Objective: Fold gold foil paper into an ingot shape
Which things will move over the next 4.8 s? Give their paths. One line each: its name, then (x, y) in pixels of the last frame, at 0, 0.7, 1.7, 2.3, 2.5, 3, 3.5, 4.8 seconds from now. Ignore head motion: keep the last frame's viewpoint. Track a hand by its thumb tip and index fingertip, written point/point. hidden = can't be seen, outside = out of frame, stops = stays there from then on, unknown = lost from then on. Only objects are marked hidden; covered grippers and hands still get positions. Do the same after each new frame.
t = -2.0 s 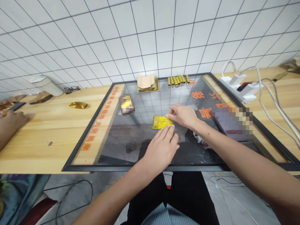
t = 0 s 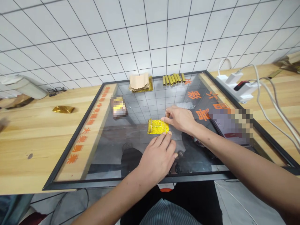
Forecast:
left hand: (177, 153)/(174, 143) (172, 156)/(170, 147) (172, 150)/(171, 141) (169, 152)/(171, 143) (148, 136)/(152, 132) (145, 131)/(151, 128) (149, 128)/(152, 128) (150, 129)/(156, 127)

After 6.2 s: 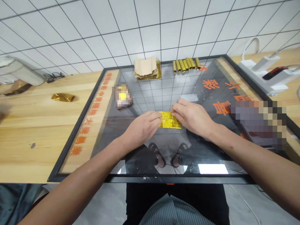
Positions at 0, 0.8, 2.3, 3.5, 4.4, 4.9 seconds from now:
left hand: (161, 124)/(160, 126) (159, 123)/(161, 124) (163, 146)/(163, 129) (153, 124)/(157, 121) (159, 125)/(159, 122) (167, 135)/(166, 136)
right hand: (175, 112)/(173, 115) (167, 116)/(163, 112) (169, 118)/(163, 116) (168, 117)/(165, 118) stops

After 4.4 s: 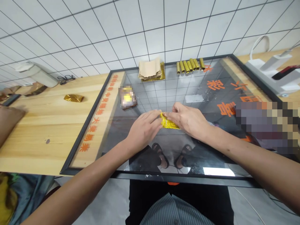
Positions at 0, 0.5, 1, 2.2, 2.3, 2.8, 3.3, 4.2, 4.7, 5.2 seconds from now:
left hand: (162, 125)/(162, 122) (170, 135)/(169, 136) (171, 140)/(175, 137) (175, 145)/(175, 139) stops
right hand: (170, 118)/(168, 119) (170, 118)/(168, 119) (169, 117)/(169, 119) (175, 119)/(176, 111) (175, 118)/(177, 111) (176, 110)/(180, 111) (178, 122)/(183, 113) (176, 114)/(182, 111) (161, 113)/(171, 108) (176, 111)/(179, 113)

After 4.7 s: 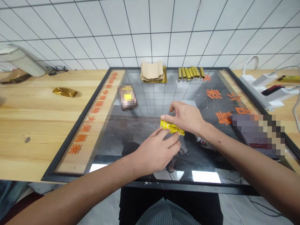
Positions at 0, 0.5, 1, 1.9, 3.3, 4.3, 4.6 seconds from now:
gold foil paper sheet: (172, 127) (173, 125) (175, 126) (173, 121) stops
left hand: (174, 151)/(176, 145) (176, 151)/(177, 145) (166, 135)/(170, 133) (167, 130)/(165, 129) stops
right hand: (163, 116)/(172, 113) (179, 117)/(181, 118) (183, 128)/(182, 129) (184, 131)/(182, 130) (181, 129)/(179, 129) (181, 127)/(180, 128) (181, 125)/(180, 128)

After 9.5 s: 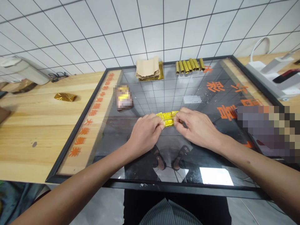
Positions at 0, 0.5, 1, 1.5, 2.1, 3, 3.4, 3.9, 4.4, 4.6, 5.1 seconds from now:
left hand: (161, 124)/(161, 130) (160, 123)/(159, 129) (159, 125)/(158, 129) (162, 124)/(161, 129) (162, 124)/(160, 128) (161, 124)/(160, 126) (160, 124)/(161, 126) (164, 125)/(168, 129) (168, 132)/(168, 134) (169, 135)/(170, 133) (169, 135)/(173, 130)
right hand: (177, 121)/(178, 126) (177, 121)/(178, 126) (178, 123)/(178, 126) (176, 123)/(177, 127) (176, 123)/(177, 126) (176, 123)/(177, 126) (176, 123)/(177, 125) (176, 123)/(177, 125) (179, 126)/(178, 126) (182, 126)/(179, 125) (180, 125)/(178, 127)

